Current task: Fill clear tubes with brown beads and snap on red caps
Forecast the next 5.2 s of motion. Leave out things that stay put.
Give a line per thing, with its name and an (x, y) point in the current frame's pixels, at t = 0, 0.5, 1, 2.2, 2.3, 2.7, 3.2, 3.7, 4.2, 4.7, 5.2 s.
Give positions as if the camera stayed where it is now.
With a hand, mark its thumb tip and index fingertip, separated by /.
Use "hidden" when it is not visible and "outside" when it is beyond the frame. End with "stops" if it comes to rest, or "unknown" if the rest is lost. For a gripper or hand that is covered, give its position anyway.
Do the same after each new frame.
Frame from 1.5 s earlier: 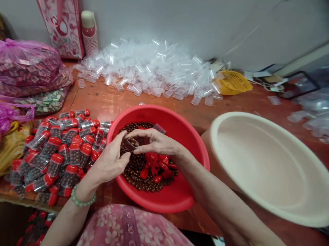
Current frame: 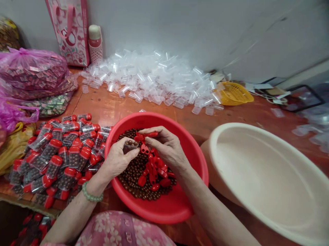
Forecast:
clear tube of brown beads: (131, 146) (128, 145) (127, 144) (132, 147) (132, 147) (132, 150) (129, 150) (131, 153) (130, 146) (129, 152) (123, 162)
red plastic cap: (150, 135) (141, 141) (137, 141) (145, 139) (144, 139) (134, 141) (130, 141) (133, 143) (132, 137) (130, 142) (124, 149)
left hand: (140, 150)/(138, 145) (139, 148)/(137, 144) (135, 147)/(135, 143) (141, 152)/(141, 146) (142, 153)/(142, 146) (142, 157)/(145, 151) (140, 151)/(137, 153) (127, 133)/(141, 153) (122, 129)/(138, 141) (127, 133)/(134, 145) (121, 140)/(127, 158)
right hand: (145, 138)/(146, 134) (139, 140)/(134, 131) (135, 144)/(128, 131) (144, 141)/(145, 136) (142, 140)/(143, 136) (135, 144)/(135, 141) (123, 164)/(129, 138) (122, 161)/(129, 140) (124, 153)/(131, 131) (121, 156)/(124, 138) (118, 165)/(116, 143)

